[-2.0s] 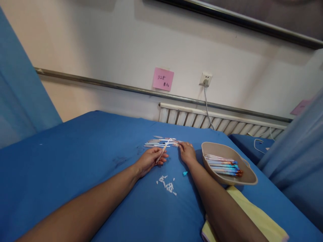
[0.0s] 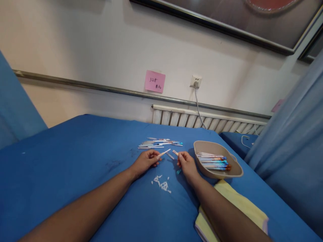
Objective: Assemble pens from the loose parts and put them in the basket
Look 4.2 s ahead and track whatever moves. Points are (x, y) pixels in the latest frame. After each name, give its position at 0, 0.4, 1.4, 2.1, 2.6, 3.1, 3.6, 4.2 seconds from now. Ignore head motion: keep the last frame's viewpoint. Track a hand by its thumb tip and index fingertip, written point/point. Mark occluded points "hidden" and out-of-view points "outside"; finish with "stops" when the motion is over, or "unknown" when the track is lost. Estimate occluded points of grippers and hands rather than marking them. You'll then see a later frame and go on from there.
white pen barrel: (159, 156) (162, 157) (162, 160) (161, 160) (161, 159) (162, 159) (162, 160) (163, 162)
orange pen top section: (177, 153) (177, 153) (174, 159) stops
left hand: (163, 158)/(161, 157) (164, 160)/(162, 159) (164, 162)/(164, 162) (164, 156)/(163, 161) (164, 160)/(162, 158) (163, 158)/(163, 155) (164, 157)/(163, 159) (166, 164)/(166, 162)
right hand: (178, 153)/(177, 156) (180, 151)/(177, 154) (173, 160)/(171, 160) (172, 160)/(170, 161) (173, 159)/(171, 160) (173, 159)/(172, 160) (173, 159)/(171, 159) (181, 150)/(173, 153)

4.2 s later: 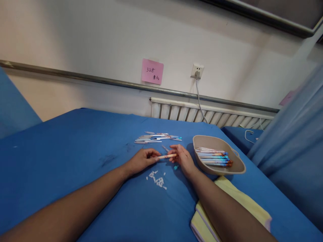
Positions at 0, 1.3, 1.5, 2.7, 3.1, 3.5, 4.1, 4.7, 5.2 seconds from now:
white pen barrel: (158, 158) (149, 150) (146, 149) (147, 151) (146, 152) (146, 152) (149, 152) (155, 158) (155, 158)
orange pen top section: (171, 156) (156, 139) (151, 136) (153, 140) (154, 140) (154, 140) (157, 142) (165, 154) (165, 154)
left hand: (161, 160)/(162, 158) (154, 147)/(154, 149) (150, 145)/(151, 144) (150, 145)/(153, 146) (151, 146)/(153, 147) (152, 146)/(153, 148) (154, 149)/(154, 149) (160, 159)/(160, 158) (160, 160)/(161, 159)
right hand: (177, 146)/(170, 148) (176, 147)/(175, 149) (175, 150)/(174, 151) (156, 181)/(154, 180) (156, 181)/(156, 179) (160, 175)/(158, 175) (166, 157)/(167, 158) (173, 150)/(173, 151) (173, 151)/(172, 152)

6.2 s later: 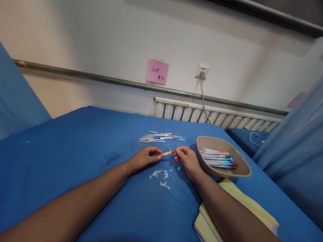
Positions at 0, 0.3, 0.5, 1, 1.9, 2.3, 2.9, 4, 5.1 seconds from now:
small white pen piece: hidden hidden hidden hidden (166, 173) (168, 169) (176, 150) (175, 154) hidden
right hand: (176, 149)/(176, 152) (175, 151)/(176, 153) (176, 150)/(177, 153) (177, 150)/(178, 154) (168, 177)/(167, 174) (170, 170)/(168, 168) (177, 150)/(178, 151) (175, 151)/(178, 154) (177, 184)/(180, 178)

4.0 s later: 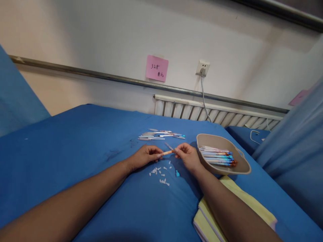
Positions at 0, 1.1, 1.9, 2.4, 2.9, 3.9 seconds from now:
white pen barrel: (158, 155) (159, 150) (158, 153) (159, 154) (159, 154) (199, 137)
orange pen top section: (169, 153) (168, 145) (168, 149) (169, 151) (169, 151) (211, 136)
teal pen topper: (178, 173) hidden (179, 146) (178, 148) (178, 149) (226, 134)
left hand: (163, 157)/(164, 157) (163, 151)/(163, 151) (163, 154)/(164, 154) (163, 156)/(164, 155) (163, 156)/(164, 156) (203, 139)/(201, 139)
right hand: (174, 149)/(177, 151) (176, 181)/(179, 175) (180, 147)/(180, 145) (178, 147)/(180, 145) (176, 149)/(178, 147) (168, 153)/(167, 150)

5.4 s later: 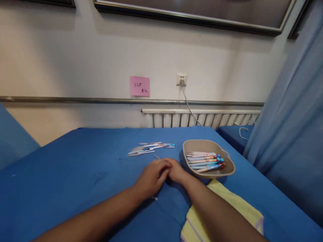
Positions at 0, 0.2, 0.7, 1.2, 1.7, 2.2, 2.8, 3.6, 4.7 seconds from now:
pale patterned pen tube: (157, 157) (157, 160) (157, 163) (153, 162) (146, 174) stops
left hand: (168, 171)/(172, 169) (134, 170)/(138, 167) (133, 162)/(135, 156) (132, 163)/(134, 163) (131, 163)/(136, 159) (137, 166)/(140, 162) (136, 163)/(137, 163) (134, 159)/(132, 159) (135, 159)/(138, 158)

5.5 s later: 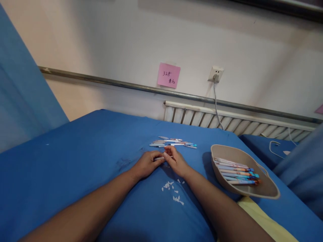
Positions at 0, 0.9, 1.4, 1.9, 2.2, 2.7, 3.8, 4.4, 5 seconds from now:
translucent pen barrel: (159, 159) (158, 151) (159, 152) (158, 149) (155, 147) (159, 153) stops
white pen refill: (166, 157) (166, 146) (166, 146) (164, 141) (160, 139) (169, 149) (166, 155) stops
pen top section with teal topper: (190, 145) (190, 145) (188, 144) (186, 145) (182, 144) (178, 146) (176, 154) stops
left hand: (165, 160)/(168, 161) (163, 152)/(163, 153) (163, 153)/(163, 153) (160, 148)/(162, 150) (158, 146)/(161, 148) (163, 154)/(164, 154) (164, 159)/(165, 158) (163, 155)/(163, 154) (162, 157)/(159, 154)
right hand: (165, 155)/(164, 149) (192, 147)/(194, 142) (191, 149)/(190, 145) (184, 151)/(186, 151) (182, 146)/(181, 147) (177, 147)/(177, 150) (170, 156)/(172, 155) stops

